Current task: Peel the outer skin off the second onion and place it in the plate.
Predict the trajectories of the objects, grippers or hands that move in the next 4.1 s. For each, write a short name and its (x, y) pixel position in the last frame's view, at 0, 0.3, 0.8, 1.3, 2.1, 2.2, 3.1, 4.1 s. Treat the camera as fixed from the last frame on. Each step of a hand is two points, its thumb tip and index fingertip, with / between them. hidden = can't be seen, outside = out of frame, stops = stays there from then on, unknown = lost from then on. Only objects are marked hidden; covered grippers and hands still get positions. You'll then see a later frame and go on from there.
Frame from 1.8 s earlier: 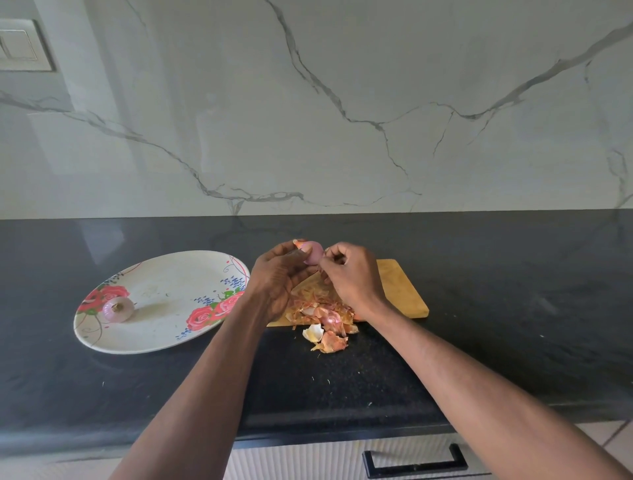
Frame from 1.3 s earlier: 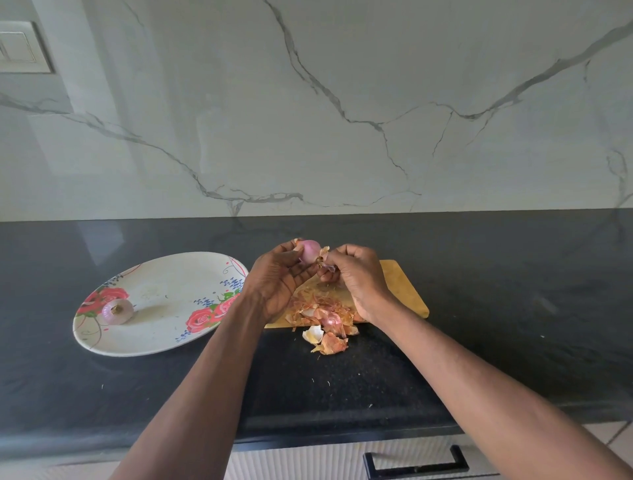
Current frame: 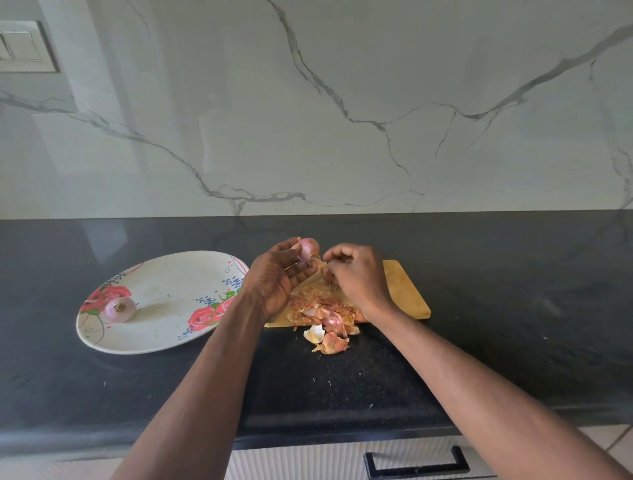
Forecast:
small red onion: (308, 248) (308, 250) (312, 251) (311, 247) (316, 248) (316, 248) (317, 252) (321, 258)
left hand: (301, 251)/(307, 243) (301, 251)/(306, 247) (309, 251)/(308, 244) (305, 252)/(312, 247) (311, 258)/(312, 234) (313, 258)/(313, 235) (311, 257)/(314, 242) (330, 270)/(328, 253)
right hand: (331, 261)/(322, 256) (309, 262)/(318, 253) (321, 263)/(321, 261) (323, 258)/(326, 252) (318, 250)/(317, 255) (317, 249)/(317, 258) (323, 259)/(325, 259) (329, 251)/(328, 249)

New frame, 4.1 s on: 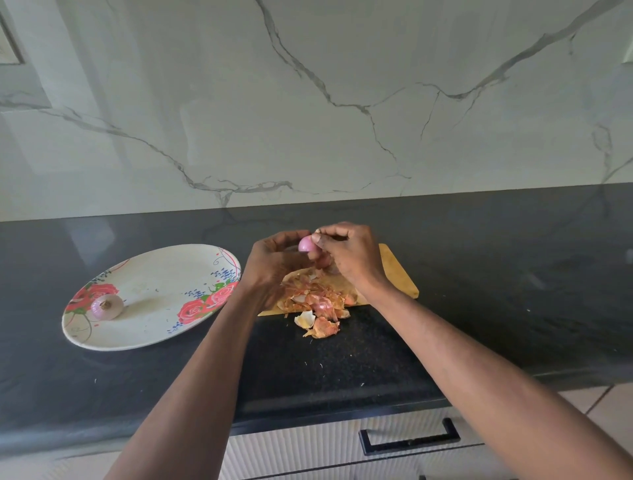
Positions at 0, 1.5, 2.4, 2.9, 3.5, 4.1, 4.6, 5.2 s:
small red onion: (309, 244) (311, 243) (308, 244) (304, 244) (298, 238) (303, 241) (307, 243) (309, 240)
left hand: (318, 256)/(316, 240) (307, 246)/(311, 234) (299, 242)/(310, 241) (294, 232)/(311, 243) (285, 228)/(296, 236) (293, 233)/(298, 236) (302, 238)/(306, 237) (306, 236)/(309, 235)
right hand: (316, 237)/(316, 236) (324, 233)/(322, 242) (322, 236)/(314, 240) (322, 236)/(322, 244) (320, 237)/(325, 247) (310, 237)/(310, 242) (318, 233)/(313, 238) (319, 234)/(317, 241)

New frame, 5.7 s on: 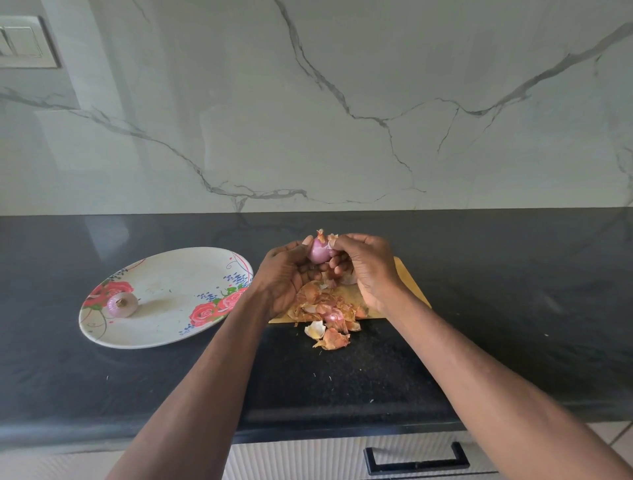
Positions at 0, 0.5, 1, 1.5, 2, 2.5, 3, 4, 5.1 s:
small red onion: (318, 250) (305, 241) (301, 242) (313, 253) (315, 251) (316, 256) (317, 251) (289, 240) (319, 249)
left hand: (312, 246)/(323, 249) (295, 234)/(308, 238) (291, 231)/(305, 240) (309, 248)/(317, 248) (309, 247)/(317, 249) (311, 249)/(317, 253) (311, 248)/(318, 251) (278, 235)/(295, 246) (312, 252)/(318, 251)
right hand: (332, 246)/(331, 253) (339, 246)/(342, 248) (321, 281)/(323, 285) (319, 250)/(321, 254) (320, 244)/(321, 253) (320, 252)/(322, 253) (321, 252)/(327, 258) (326, 258)/(326, 269) (329, 248)/(326, 249)

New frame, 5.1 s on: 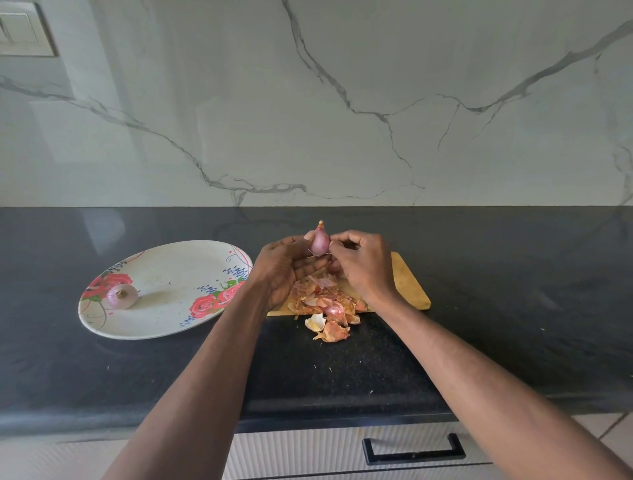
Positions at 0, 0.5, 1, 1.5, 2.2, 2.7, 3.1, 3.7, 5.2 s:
left hand: (312, 246)/(318, 245) (310, 242)/(322, 247) (313, 241)/(320, 234) (305, 240)/(312, 237) (311, 236)/(314, 242) (302, 237)/(306, 243) (282, 239)/(294, 245) (307, 236)/(315, 230) (302, 245)/(311, 243)
right hand: (329, 242)/(326, 243) (311, 252)/(319, 232) (315, 253)/(318, 233) (314, 254)/(317, 231) (315, 252)/(320, 236) (312, 247)/(318, 238) (323, 246)/(323, 228) (321, 237)/(329, 234) (326, 240)/(327, 239)

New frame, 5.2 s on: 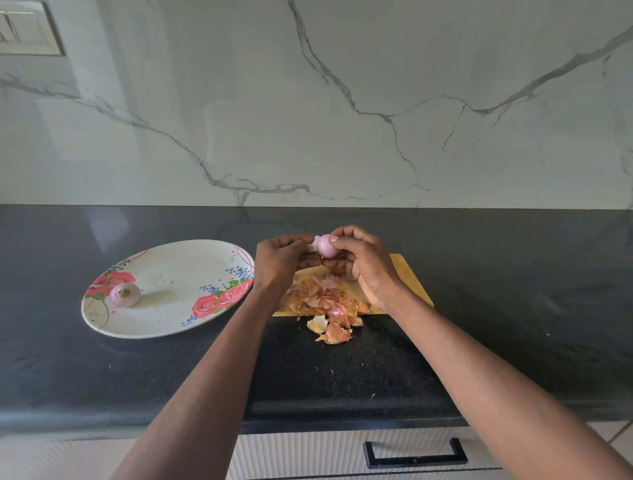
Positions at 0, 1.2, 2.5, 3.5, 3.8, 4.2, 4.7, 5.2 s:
small red onion: (327, 245) (325, 240) (330, 234) (327, 240) (319, 242) (324, 246) (315, 250) (322, 251)
left hand: (305, 246)/(314, 244) (290, 250)/(292, 242) (317, 236)/(320, 228) (312, 237)/(321, 232) (310, 235)/(316, 231) (317, 239)/(321, 233) (308, 235)/(312, 235) (317, 237)/(323, 238)
right hand: (330, 241)/(330, 240) (326, 252)/(327, 225) (330, 242)/(329, 222) (338, 240)/(331, 237) (331, 242)/(330, 238) (339, 242)/(334, 245) stops

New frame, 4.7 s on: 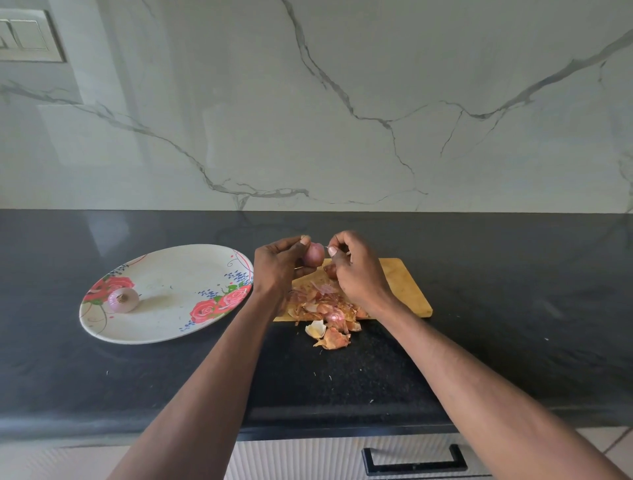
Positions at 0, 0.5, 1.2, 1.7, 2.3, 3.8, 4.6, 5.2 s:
left hand: (307, 240)/(311, 240) (316, 242)/(322, 243) (313, 240)/(320, 240) (313, 240)/(321, 247) (310, 239)/(316, 250) (299, 245)/(306, 251) (314, 240)/(318, 255) (306, 243)/(313, 255)

